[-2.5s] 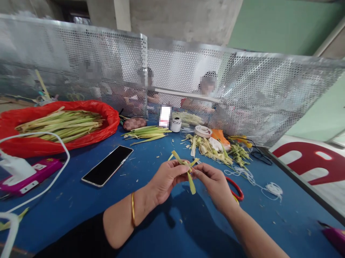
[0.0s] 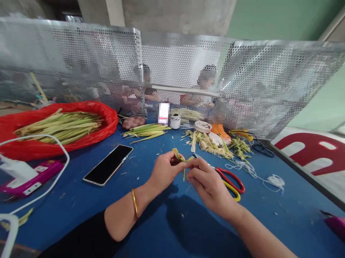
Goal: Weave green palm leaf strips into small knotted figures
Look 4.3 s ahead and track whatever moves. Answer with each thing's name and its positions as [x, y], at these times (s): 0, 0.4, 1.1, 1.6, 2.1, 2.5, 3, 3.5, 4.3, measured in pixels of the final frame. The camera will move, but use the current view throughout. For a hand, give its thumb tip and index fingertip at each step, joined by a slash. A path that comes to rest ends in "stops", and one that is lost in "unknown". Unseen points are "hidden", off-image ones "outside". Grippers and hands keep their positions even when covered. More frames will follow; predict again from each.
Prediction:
small woven palm leaf figure: [183, 161] [184, 164] [194, 176] [182, 161] [193, 180] [189, 166] [184, 168] [189, 167] [182, 164]
left hand: [187, 164]/[185, 161] [188, 167]/[186, 165] [202, 181]/[200, 171] [189, 163]/[186, 161] [193, 186]/[195, 183] [193, 168]/[189, 164] [187, 174]/[188, 172] [195, 170]/[193, 167] [190, 168]/[189, 167]
right hand: [191, 177]/[189, 185] [189, 178]/[191, 187] [196, 171]/[199, 176] [196, 174]/[195, 183] [198, 169]/[200, 176] [199, 169]/[199, 175] [196, 172]/[193, 180] [195, 169]/[197, 177] [187, 179]/[188, 190]

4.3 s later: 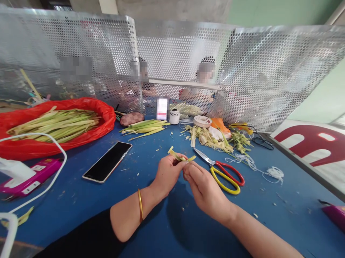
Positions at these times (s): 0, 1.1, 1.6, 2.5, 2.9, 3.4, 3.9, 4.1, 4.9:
small woven palm leaf figure: [182, 159] [192, 172] [187, 186] stops
left hand: [189, 163]/[189, 162] [189, 159]/[190, 162] [186, 189]/[189, 186] [183, 174]/[182, 177] [184, 170]/[184, 173] [186, 174]/[188, 175] [189, 173]/[188, 175] [189, 172]/[188, 175] [185, 177]/[188, 177]
right hand: [186, 174]/[188, 184] [192, 161]/[197, 170] [186, 173]/[189, 181] [187, 178]/[185, 180] [192, 176]/[188, 176] [186, 169]/[188, 176] [187, 174]/[188, 176] [188, 173]/[191, 178] [188, 174]/[185, 173]

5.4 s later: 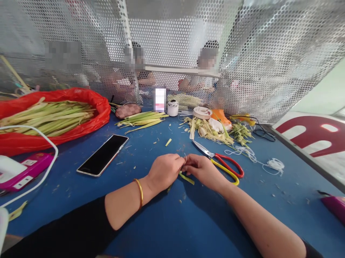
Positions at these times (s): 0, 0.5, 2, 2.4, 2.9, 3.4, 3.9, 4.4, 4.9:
left hand: [182, 163]/[180, 168] [180, 162]/[181, 165] [185, 158]/[180, 160] [180, 159]/[180, 162] [177, 161]/[179, 163] [182, 161]/[182, 163] [186, 166]/[184, 169] [185, 163]/[183, 164] [185, 165]/[182, 164]
right hand: [186, 169]/[182, 168] [185, 167]/[182, 166] [183, 163]/[189, 168] [184, 165]/[188, 170] [187, 168]/[188, 172] [183, 163]/[186, 167] [185, 159]/[184, 159] [188, 164]/[188, 167] [188, 171]/[187, 172]

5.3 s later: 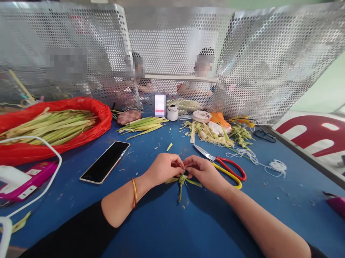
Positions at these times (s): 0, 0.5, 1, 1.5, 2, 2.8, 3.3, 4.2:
small woven palm leaf figure: [182, 180] [183, 179] [184, 179] [183, 175] [179, 176] [183, 179] [184, 179] [185, 160]
left hand: [184, 171]/[184, 171] [179, 166]/[179, 171] [185, 167]/[182, 170] [181, 164]/[178, 167] [177, 164]/[177, 167] [184, 166]/[182, 168] [185, 158]/[182, 159] [187, 159]/[187, 162]
right hand: [188, 170]/[184, 167] [188, 170]/[184, 168] [187, 170]/[185, 173] [194, 175]/[194, 178] [187, 168]/[190, 171] [185, 169]/[191, 174] [183, 168]/[187, 172] [197, 151]/[198, 154]

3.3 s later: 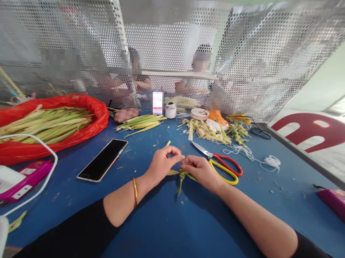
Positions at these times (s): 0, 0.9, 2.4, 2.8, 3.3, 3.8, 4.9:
small woven palm leaf figure: [182, 176] [183, 156] [177, 162] [170, 160] [163, 152] [163, 146] [168, 149]
scissors with red and yellow handles: [217, 160] [217, 160] [217, 160] [216, 159] [210, 156] [201, 167] [190, 169]
left hand: [183, 155]/[180, 156] [185, 156]/[185, 158] [183, 158]/[181, 164] [175, 158]/[174, 163] [168, 150]/[166, 155] [166, 143]/[165, 149] [171, 149]/[170, 154]
right hand: [181, 165]/[185, 168] [195, 148]/[196, 151] [181, 167]/[182, 170] [211, 157]/[209, 156] [212, 163]/[205, 151] [193, 174]/[191, 163] [182, 172]/[182, 172]

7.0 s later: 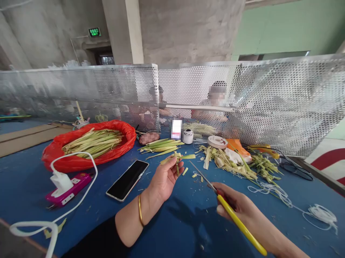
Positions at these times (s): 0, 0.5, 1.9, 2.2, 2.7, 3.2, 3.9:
small woven palm leaf figure: [177, 159] [182, 163] [182, 164] [185, 165] [190, 176] [188, 179] [190, 179]
scissors with red and yellow handles: [221, 199] [222, 200] [222, 198] [223, 191] [220, 199] [221, 199] [223, 199]
left hand: [177, 158]/[176, 157] [183, 162]/[183, 161] [180, 161]/[181, 162] [182, 162]/[183, 163] [188, 168]/[188, 172] [190, 172]/[191, 176] [194, 176]/[196, 176]
right hand: [213, 204]/[208, 187] [213, 203]/[208, 185] [213, 203]/[206, 190] [214, 193]/[208, 184] [211, 205]/[203, 188] [215, 202]/[203, 196] [214, 203]/[204, 193]

